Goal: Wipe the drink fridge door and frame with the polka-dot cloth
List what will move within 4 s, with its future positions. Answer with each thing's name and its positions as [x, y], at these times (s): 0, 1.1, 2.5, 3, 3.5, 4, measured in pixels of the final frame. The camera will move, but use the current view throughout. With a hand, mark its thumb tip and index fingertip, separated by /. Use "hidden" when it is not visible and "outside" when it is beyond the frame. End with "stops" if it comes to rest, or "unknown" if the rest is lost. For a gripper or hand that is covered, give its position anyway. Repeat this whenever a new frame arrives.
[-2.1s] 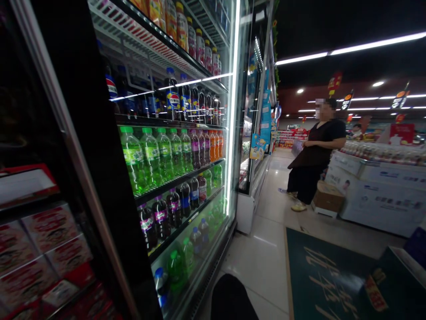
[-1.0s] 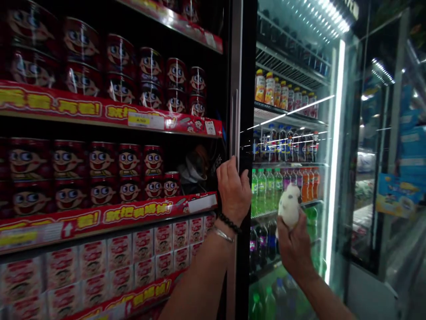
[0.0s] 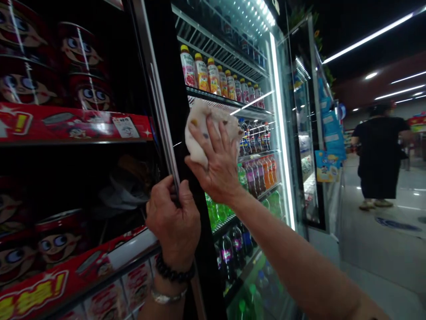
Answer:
white polka-dot cloth: [210, 133] hidden [289, 186] [214, 211] [188, 88] [206, 225]
left hand: [185, 184]/[174, 178] [183, 183]/[169, 179] [183, 183]/[172, 181] [179, 187]/[178, 183] [170, 192]/[181, 187] [141, 200]/[180, 190]

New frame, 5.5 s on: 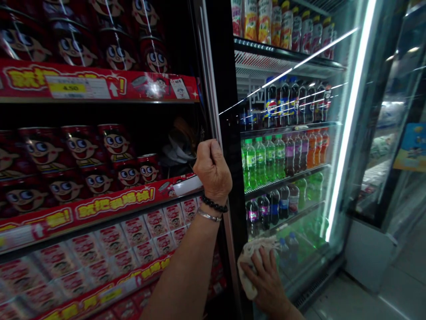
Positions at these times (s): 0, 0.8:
white polka-dot cloth: [256, 262] [252, 219]
right hand: [253, 280]/[241, 264] [238, 237]/[238, 218]

